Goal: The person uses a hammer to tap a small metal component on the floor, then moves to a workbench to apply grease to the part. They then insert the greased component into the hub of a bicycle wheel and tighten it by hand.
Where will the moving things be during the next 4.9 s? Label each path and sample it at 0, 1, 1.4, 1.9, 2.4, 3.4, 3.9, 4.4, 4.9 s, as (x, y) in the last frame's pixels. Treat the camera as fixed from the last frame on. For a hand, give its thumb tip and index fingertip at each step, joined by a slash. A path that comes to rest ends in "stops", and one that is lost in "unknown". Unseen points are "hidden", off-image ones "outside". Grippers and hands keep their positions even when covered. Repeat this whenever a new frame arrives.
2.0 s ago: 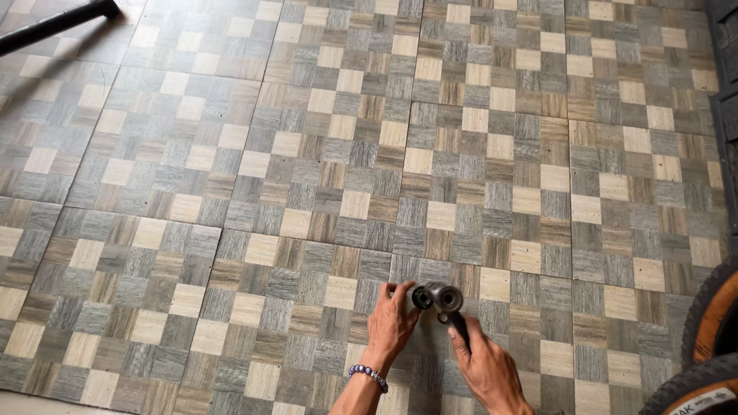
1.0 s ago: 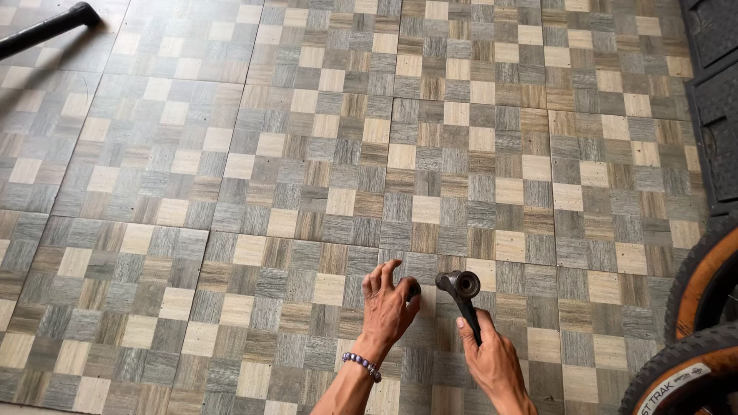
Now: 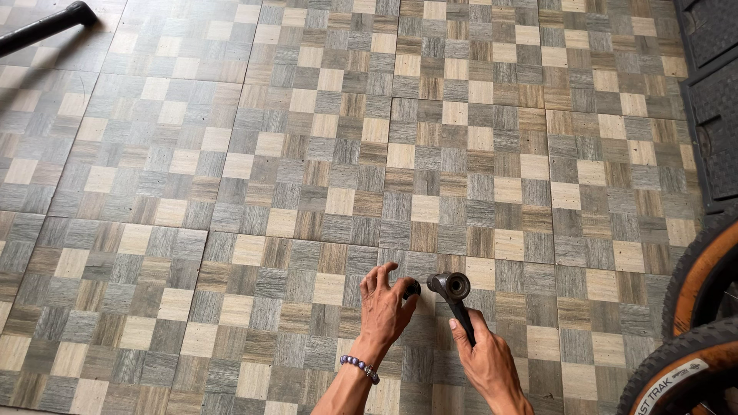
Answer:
black-handled hammer: (458, 307) (430, 310) (438, 311) (434, 304) (430, 308) (426, 305) (472, 329) (503, 346) hidden
left hand: (415, 300)/(411, 284) (410, 309)/(403, 282) (408, 308)/(402, 281) (406, 304)/(402, 279) (406, 311)/(403, 284) (405, 310)/(399, 283) (415, 314)/(399, 274) (444, 319)/(436, 279) outside
right hand: (454, 324)/(459, 321) (432, 328)/(436, 320) (438, 327)/(444, 308) (434, 322)/(438, 311) (434, 325)/(444, 322) (430, 318)/(439, 312) (474, 346)/(482, 337) (499, 348)/(509, 331) outside

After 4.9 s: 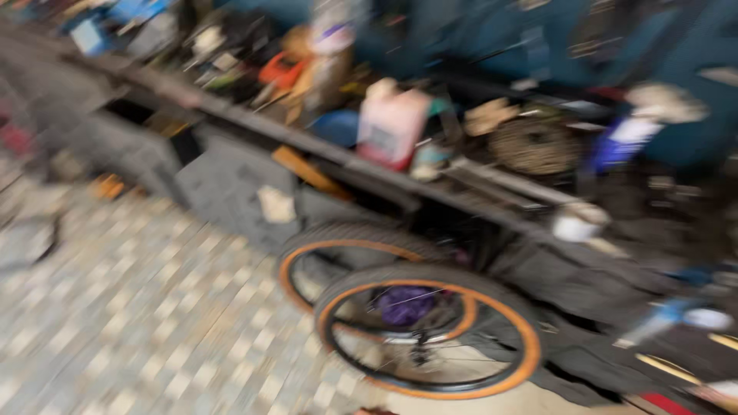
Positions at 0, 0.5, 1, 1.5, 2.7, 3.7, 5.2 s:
dark grey rag: hidden (606, 244) (606, 244) (606, 244) (601, 225) (692, 174) (639, 202)
left hand: outside/(356, 391) (622, 345)/(620, 317) (737, 293)/(731, 284) outside (629, 265)/(629, 239) (697, 186)/(725, 166) (638, 214)/(649, 192)
right hand: (359, 404)/(353, 395) (617, 329)/(610, 314) outside outside (691, 226)/(681, 214) outside (623, 249)/(618, 244)

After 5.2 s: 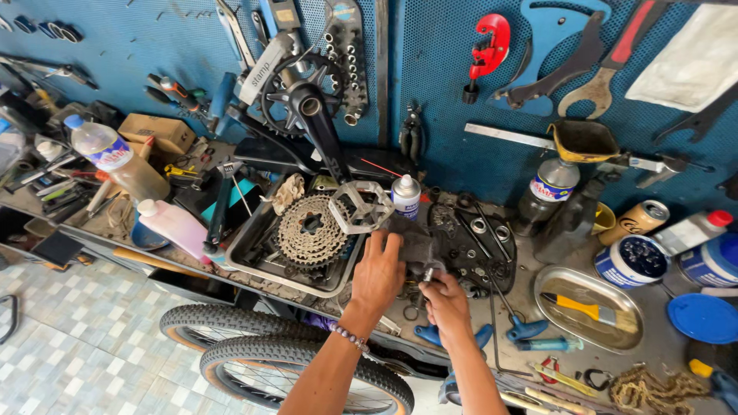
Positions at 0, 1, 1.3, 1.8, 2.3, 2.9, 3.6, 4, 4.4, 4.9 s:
small steel socket: (429, 276) outside outside outside outside outside stops
left hand: (398, 266)/(397, 244) outside outside outside outside outside stops
right hand: (423, 287)/(427, 278) outside outside outside outside outside outside outside outside outside

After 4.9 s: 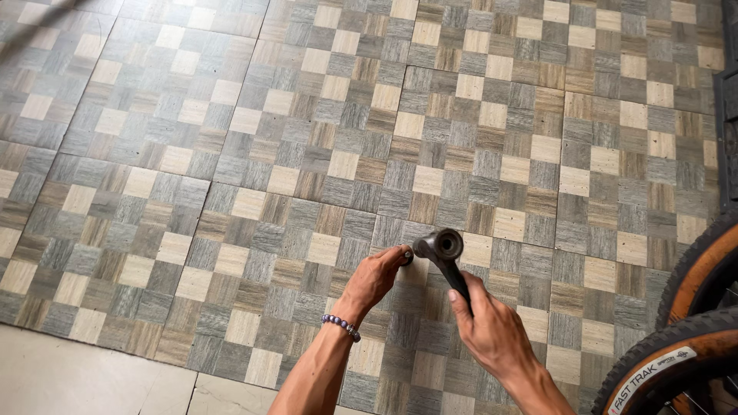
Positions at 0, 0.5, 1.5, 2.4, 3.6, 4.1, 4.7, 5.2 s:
black-handled hammer: (452, 274) (430, 273) (465, 276) (457, 280) (431, 276) (441, 280) stops
right hand: (455, 295)/(456, 278) (437, 296)/(443, 273) (462, 298)/(466, 285) (453, 301)/(457, 287) (437, 298)/(440, 283) (444, 304)/(447, 286) (445, 307)/(451, 280) (443, 295)/(447, 279)

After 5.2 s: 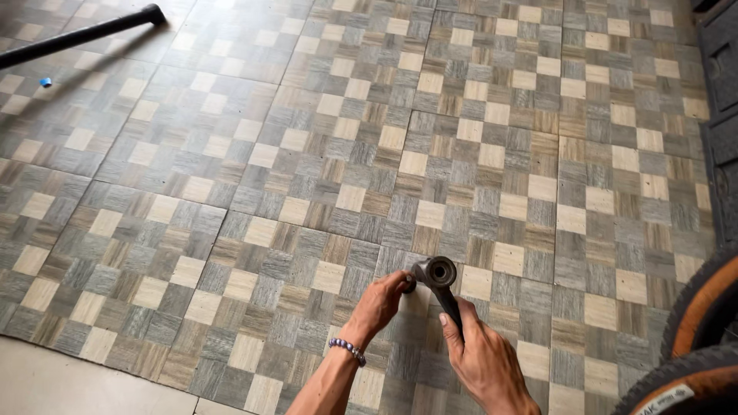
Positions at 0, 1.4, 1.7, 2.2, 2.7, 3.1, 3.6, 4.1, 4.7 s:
black-handled hammer: (445, 297) (446, 297) (463, 299) (531, 326) (656, 349) hidden hidden hidden hidden
small steel socket: (409, 278) (411, 271) (383, 253) hidden hidden hidden hidden hidden hidden
left hand: (403, 282)/(410, 272) (403, 274)/(408, 266) (403, 267)/(383, 255) (393, 275)/(405, 294) (523, 148)/(584, 223) outside unknown
right hand: (446, 314)/(450, 298) (448, 319)/(453, 303) (461, 318)/(465, 307) (529, 352)/(534, 341) (630, 384)/(631, 387) outside unknown

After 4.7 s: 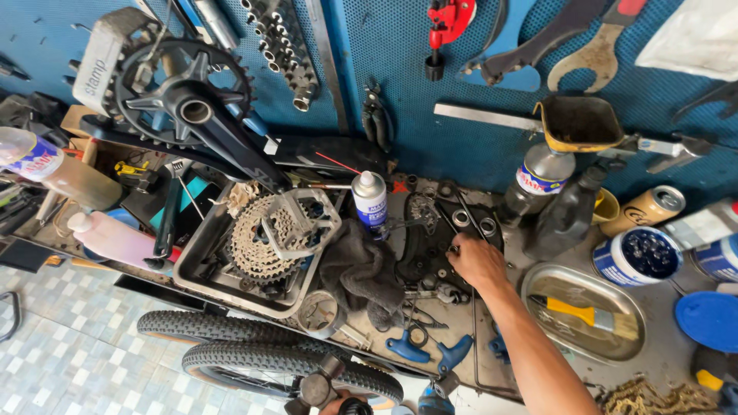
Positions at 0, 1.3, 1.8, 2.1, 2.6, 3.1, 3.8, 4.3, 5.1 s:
black-handled hammer: (317, 392) outside outside outside outside outside stops
black cylindrical freehub body: (355, 408) outside outside outside outside outside outside outside outside
small silver metal piece: (454, 249) (351, 351) hidden hidden hidden hidden hidden outside outside
left hand: (337, 394)/(346, 391) outside outside outside outside outside outside outside outside
right hand: (450, 257)/(458, 244) (347, 333)/(348, 339) outside outside outside outside outside outside outside

